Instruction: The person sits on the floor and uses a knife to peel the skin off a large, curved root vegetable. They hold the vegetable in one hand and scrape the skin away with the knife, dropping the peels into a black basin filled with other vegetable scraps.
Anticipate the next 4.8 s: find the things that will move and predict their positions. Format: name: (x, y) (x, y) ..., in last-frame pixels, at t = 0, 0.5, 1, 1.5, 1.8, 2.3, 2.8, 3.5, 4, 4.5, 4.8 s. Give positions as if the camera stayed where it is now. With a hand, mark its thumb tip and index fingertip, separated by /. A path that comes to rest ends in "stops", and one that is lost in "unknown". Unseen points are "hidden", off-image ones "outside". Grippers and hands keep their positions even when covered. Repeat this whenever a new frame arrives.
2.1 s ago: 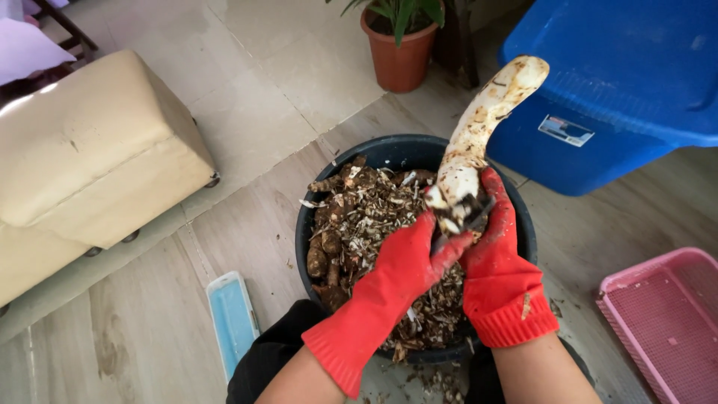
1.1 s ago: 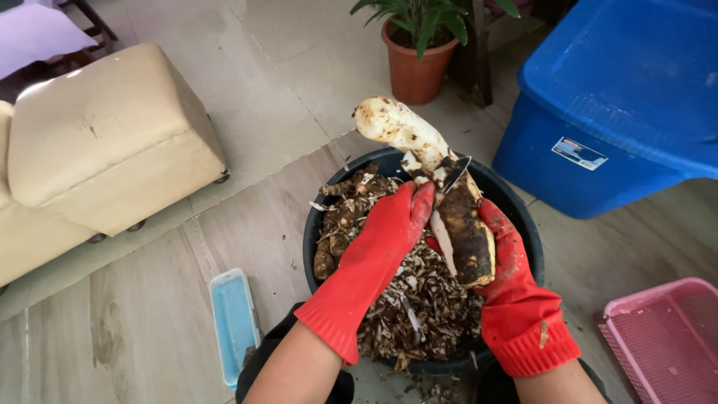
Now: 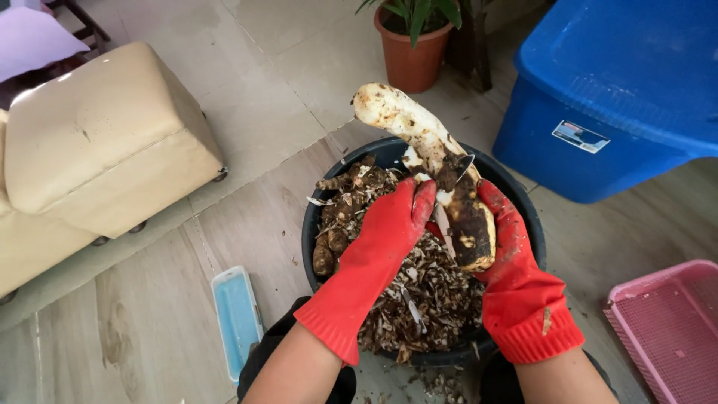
large curved root vegetable: (447, 164) (456, 162) (451, 164) (451, 161) (456, 159) (462, 157) (469, 156) (446, 157) (426, 172) (424, 177) (424, 179)
yellow-handled knife: (451, 180) (466, 219) (464, 200) (463, 203) (470, 214) (472, 235) (468, 224) (426, 162) (415, 166) (416, 184) (422, 203)
left hand: (425, 191)/(414, 191) (442, 236)/(432, 227) (438, 220)/(432, 209) (433, 220)/(431, 208) (451, 237)/(439, 218) (487, 253)/(452, 235) (474, 242)/(435, 226) (411, 170)/(402, 174) (399, 184)/(386, 173) (392, 196)/(383, 191) (407, 217)/(400, 208)
right hand: (478, 180)/(454, 183) (477, 182)/(462, 187) (475, 177)/(457, 183) (491, 181)/(474, 178) (491, 174)/(465, 184) (496, 174)/(471, 178) (503, 180)/(487, 179) (465, 186)/(465, 167) (432, 211)/(447, 173) (411, 226)/(435, 176) (405, 224)/(437, 171)

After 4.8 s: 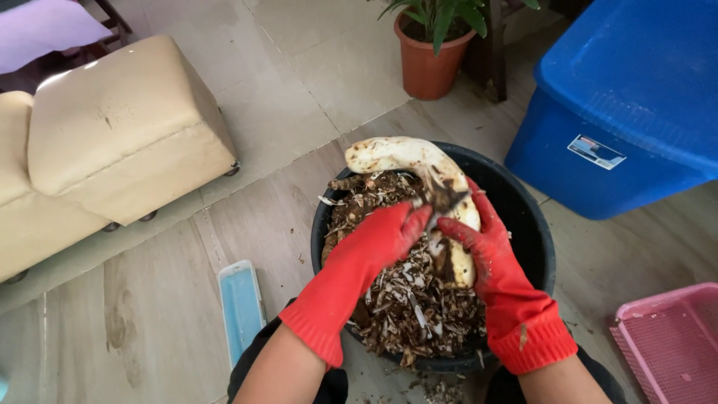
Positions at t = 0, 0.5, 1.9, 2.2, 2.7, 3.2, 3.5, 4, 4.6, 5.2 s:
large curved root vegetable: (445, 182) (445, 186) (453, 177) (460, 175) (464, 179) (468, 185) (467, 188) (461, 187) (469, 190) (459, 188)
yellow-handled knife: (440, 206) (440, 182) (448, 180) (455, 186) (460, 197) (465, 206) (462, 208) (457, 207) (459, 217) (462, 180)
left hand: (425, 219)/(416, 210) (418, 192)/(406, 183) (432, 187)/(426, 191) (431, 200)/(426, 197) (435, 205)/(428, 199) (445, 227)/(435, 227) (433, 225)/(424, 218) (443, 228)/(425, 222) (471, 240)/(440, 239) (446, 193)/(432, 187)
right hand: (425, 226)/(457, 175) (420, 234)/(455, 180) (473, 199)/(460, 195) (487, 193)/(465, 197) (488, 193)/(464, 187) (491, 188)/(466, 191) (484, 185)/(466, 183) (477, 182)/(458, 188) (484, 183)/(461, 197) (471, 185)/(453, 198)

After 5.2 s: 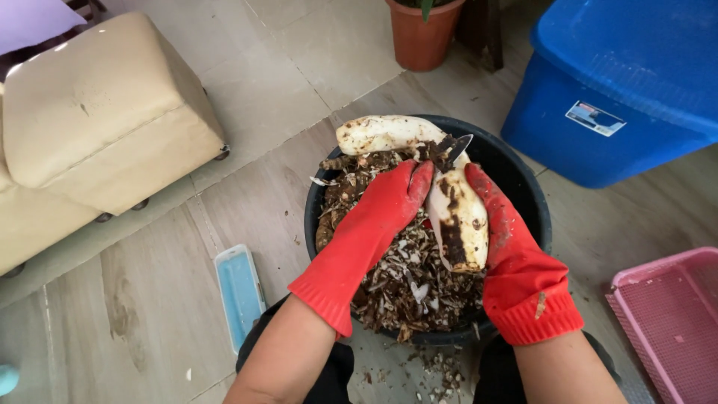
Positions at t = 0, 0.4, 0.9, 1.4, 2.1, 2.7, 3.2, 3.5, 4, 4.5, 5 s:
large curved root vegetable: (442, 166) (448, 167) (448, 168) (446, 170) (453, 173) (460, 161) (462, 158) (473, 156) stops
yellow-handled knife: (448, 157) (449, 175) (458, 172) (455, 180) (452, 193) (465, 196) (467, 191) (464, 204) (457, 212) (447, 211) (464, 216)
left hand: (429, 172)/(417, 166) (434, 198)/(421, 188) (434, 188)/(426, 179) (429, 200)/(426, 184) (427, 211)/(421, 203) (442, 215)/(434, 209) (438, 210)/(436, 200) (442, 216)/(445, 219) (494, 245)/(453, 222) (479, 245)/(442, 215) (477, 246)/(439, 207)
right hand: (452, 163)/(437, 177) (456, 164)/(438, 174) (454, 160)/(438, 170) (450, 156)/(436, 165) (459, 156)/(444, 164) (467, 168)/(465, 157) (483, 168)/(477, 158) (490, 170)/(480, 158) (489, 164)/(475, 156) (489, 160)/(470, 156) (490, 153)/(467, 153)

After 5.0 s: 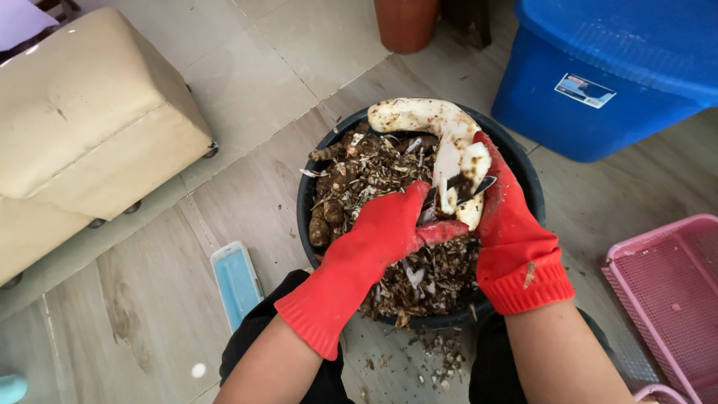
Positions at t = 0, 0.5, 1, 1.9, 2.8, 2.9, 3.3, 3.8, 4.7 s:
large curved root vegetable: (458, 137) (467, 147) (470, 146) (469, 147) (471, 153) (474, 153) (477, 155) (467, 162) (483, 157)
yellow-handled knife: (451, 199) (449, 197) (431, 177) (433, 175) (442, 167) (444, 167) (447, 170) (449, 170) (416, 179)
left hand: (465, 229)/(426, 191) (460, 216)/(440, 214) (465, 198)/(428, 183) (473, 219)/(425, 176) (464, 206)/(425, 182) (468, 202)/(429, 182) (458, 195)/(429, 184) (465, 203)/(428, 181) (411, 172)/(412, 224)
right hand: (475, 131)/(453, 133) (490, 122)/(456, 130) (481, 117)/(455, 130) (488, 123)/(456, 133) (506, 130)/(467, 132) (509, 133)/(470, 134) (513, 130)/(475, 133) (496, 138)/(465, 145) (508, 134)/(481, 144)

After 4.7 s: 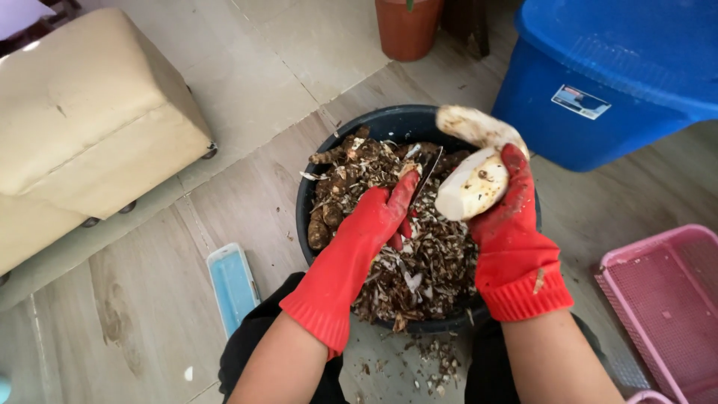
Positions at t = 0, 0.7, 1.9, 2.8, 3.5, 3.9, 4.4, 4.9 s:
large curved root vegetable: (485, 163) (458, 161) (473, 145) (413, 175) (386, 153) (425, 177) (464, 195) (472, 188)
yellow-handled knife: (421, 182) (450, 204) hidden (377, 204) (342, 165) (355, 149) (365, 127) (401, 190)
left hand: (416, 175)/(415, 226) (442, 209)/(424, 208) (372, 238)/(366, 231) (358, 143)/(371, 147) (347, 134)/(364, 142) (365, 130)/(396, 139) (338, 129)/(344, 145) (387, 186)/(393, 198)
right hand: (510, 140)/(483, 150) (459, 150)/(467, 141) (529, 153)/(448, 145) (402, 227)/(426, 151) (437, 176)/(421, 182) (521, 163)/(479, 147) (563, 157)/(527, 146) (556, 149)/(523, 136)

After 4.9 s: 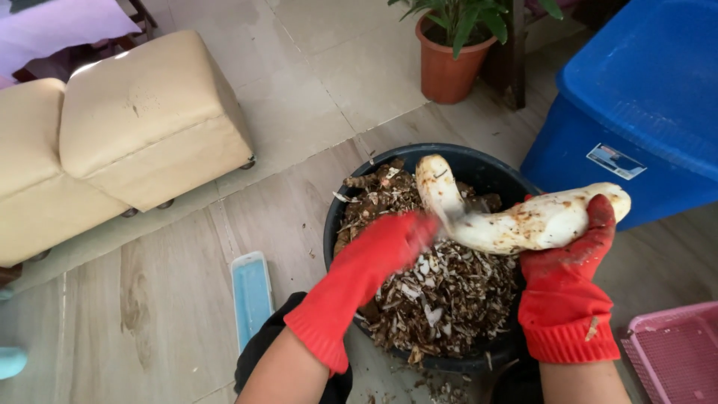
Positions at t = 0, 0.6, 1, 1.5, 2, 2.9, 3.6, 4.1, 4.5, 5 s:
large curved root vegetable: (510, 230) (515, 228) (517, 238) (537, 236) (545, 241) (539, 234) (559, 237) (539, 238) (523, 236) (506, 231)
yellow-handled knife: (447, 222) (459, 222) (412, 173) (429, 175) (434, 191) (417, 171) (439, 230) (439, 168) (465, 196) (470, 213)
left hand: (437, 216)/(436, 229) (440, 218)/(432, 228) (396, 177)/(383, 184) (411, 195)/(398, 178) (409, 183)/(410, 184) (414, 181)/(410, 186) (448, 223)/(453, 229) (430, 169)/(431, 191) (456, 201)/(446, 225) (448, 212)/(444, 224)
right hand: (599, 204)/(564, 188) (604, 205)/(568, 191) (616, 207)/(587, 187) (628, 208)/(601, 191) (627, 206)/(595, 193) (617, 204)/(583, 192) (622, 215)/(640, 188) (644, 209)/(605, 185) (625, 213)/(575, 198) (605, 214)/(561, 200)

